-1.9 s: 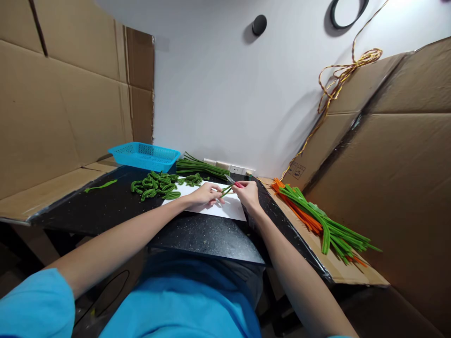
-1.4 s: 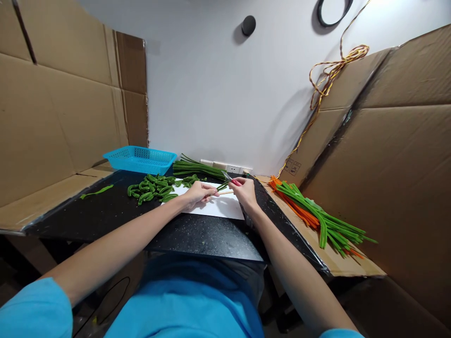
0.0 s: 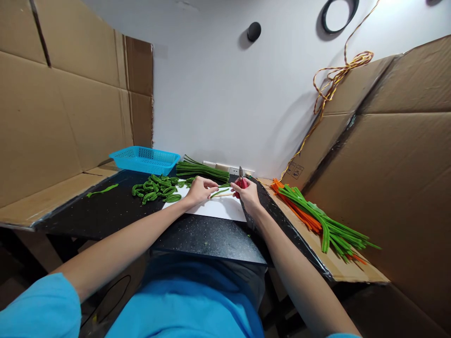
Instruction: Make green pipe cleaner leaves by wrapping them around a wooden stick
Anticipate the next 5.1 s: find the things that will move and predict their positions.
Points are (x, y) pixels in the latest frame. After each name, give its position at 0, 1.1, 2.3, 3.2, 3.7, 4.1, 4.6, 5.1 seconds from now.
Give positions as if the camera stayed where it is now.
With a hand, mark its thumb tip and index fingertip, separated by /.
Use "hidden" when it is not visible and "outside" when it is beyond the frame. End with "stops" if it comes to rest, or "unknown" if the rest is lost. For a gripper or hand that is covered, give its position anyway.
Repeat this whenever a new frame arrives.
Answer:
folded green pipe cleaner leaf: (221, 186) (221, 185) (218, 180) (230, 187) (235, 190) (230, 192) stops
left hand: (219, 189)/(219, 189) (218, 186)/(218, 186) (217, 182)/(215, 182) (226, 184)/(225, 187) (240, 185)/(232, 191) (235, 185)/(229, 194) (232, 188)/(226, 195) (233, 188)/(227, 196)
right hand: (229, 182)/(236, 185) (230, 182)/(237, 185) (239, 195)/(238, 189) (242, 184)/(237, 184) (238, 186)/(234, 184) (235, 189)/(231, 185) (232, 189)/(231, 188) (231, 188)/(234, 191)

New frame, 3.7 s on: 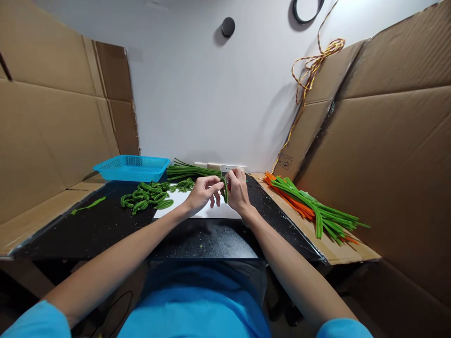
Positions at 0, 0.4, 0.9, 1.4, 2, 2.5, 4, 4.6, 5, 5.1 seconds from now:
folded green pipe cleaner leaf: (225, 189) (220, 191) (220, 192) (222, 193) (227, 194) (224, 190) (219, 192) (217, 192) stops
right hand: (228, 184)/(224, 183) (226, 187)/(221, 184) (223, 188)/(222, 187) (221, 187)/(225, 190) (220, 185)/(226, 191) (220, 193)/(223, 195) (220, 193)/(216, 194) (219, 194)/(221, 194) stops

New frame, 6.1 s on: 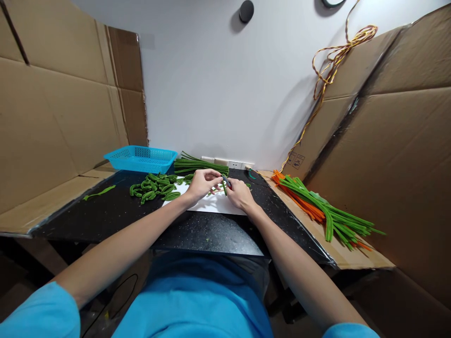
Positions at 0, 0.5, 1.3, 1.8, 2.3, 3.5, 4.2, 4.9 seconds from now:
red-handled pliers: (228, 183) (227, 184) (227, 184) (230, 184) (237, 176) stops
folded green pipe cleaner leaf: (225, 187) (223, 188) (225, 186) (227, 180) (215, 181) (218, 188) (217, 186) (210, 183)
left hand: (226, 179)/(222, 178) (225, 180)/(220, 180) (227, 179)/(221, 181) (228, 180)/(223, 179) (220, 172)/(215, 172) (223, 178)/(219, 181) (225, 177)/(221, 179) (217, 171)/(214, 174)
right hand: (227, 187)/(225, 189) (223, 189)/(224, 192) (223, 189)/(226, 192) (226, 186)/(227, 191) (229, 175)/(232, 184) (223, 181)/(224, 180) (222, 178)/(221, 173) (227, 177)/(226, 181)

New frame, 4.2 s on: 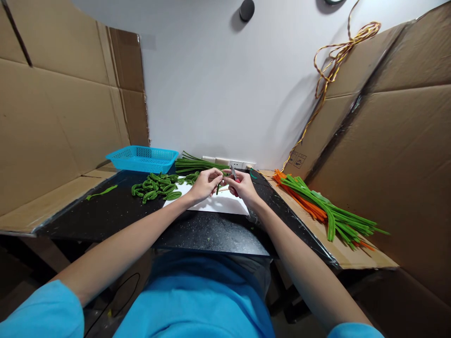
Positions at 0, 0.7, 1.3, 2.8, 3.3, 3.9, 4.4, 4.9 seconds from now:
red-handled pliers: (235, 176) (238, 175) (228, 183) (240, 179) (246, 182) (226, 192) (238, 188) (235, 190)
folded green pipe cleaner leaf: (218, 186) (211, 183) (201, 180) (223, 185) (222, 184) (218, 177) (224, 185) (225, 186)
left hand: (226, 176)/(223, 179) (218, 170)/(216, 174) (207, 167)/(201, 176) (225, 184)/(224, 185) (223, 180)/(222, 187) (217, 169)/(219, 179) (226, 177)/(227, 185) (229, 177)/(230, 188)
right hand: (224, 177)/(222, 172) (229, 177)/(228, 180) (228, 187)/(228, 190) (233, 181)/(237, 187) (239, 183)/(236, 184) (225, 189)/(221, 185) (236, 185)/(232, 187) (235, 195)/(233, 188)

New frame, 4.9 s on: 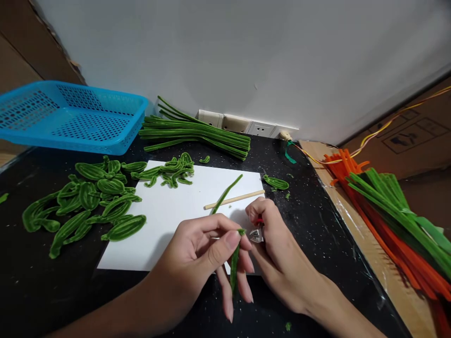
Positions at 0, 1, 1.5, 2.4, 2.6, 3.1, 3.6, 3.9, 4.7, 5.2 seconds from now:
red-handled pliers: (257, 231) (256, 252) (257, 248) (258, 247) (257, 243) (266, 242) (265, 244) (265, 247) stops
folded green pipe cleaner leaf: (235, 263) (236, 278) (242, 286) (246, 281) (245, 279) (247, 282) (245, 288) (246, 287) (247, 292) (248, 292)
left hand: (249, 232)/(247, 252) (251, 243)/(252, 274) (254, 257)/(258, 287) (248, 255)/(251, 285) (249, 254)/(248, 273) (249, 247)/(243, 255) (253, 254)/(247, 263) stops
right hand: (255, 237)/(252, 230) (245, 242)/(239, 240) (245, 244)/(242, 240) (241, 242)/(236, 237) (241, 239)/(239, 236) (250, 237)/(248, 238) (251, 239)/(248, 240) (247, 239)/(250, 244) (247, 238)/(256, 247) (249, 238)/(255, 246)

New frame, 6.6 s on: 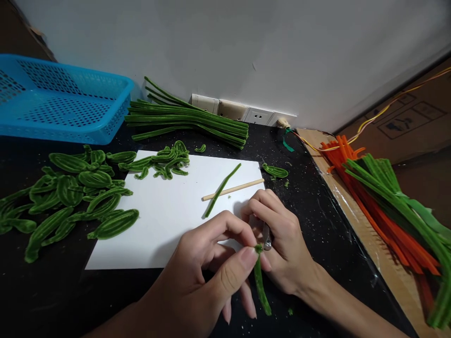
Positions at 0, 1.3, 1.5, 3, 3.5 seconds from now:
red-handled pliers: (266, 238) (265, 239) (265, 242) (268, 250) (262, 240)
folded green pipe cleaner leaf: (259, 280) (259, 285) (260, 284) (268, 297) (262, 296)
left hand: (262, 246)/(251, 254) (266, 246)/(252, 257) (267, 247)/(252, 260) (270, 253)/(257, 265) (261, 243)/(249, 258)
right hand: (252, 230)/(256, 235) (249, 232)/(258, 239) (247, 230)/(257, 239) (241, 236)/(246, 244) (240, 231)/(231, 216)

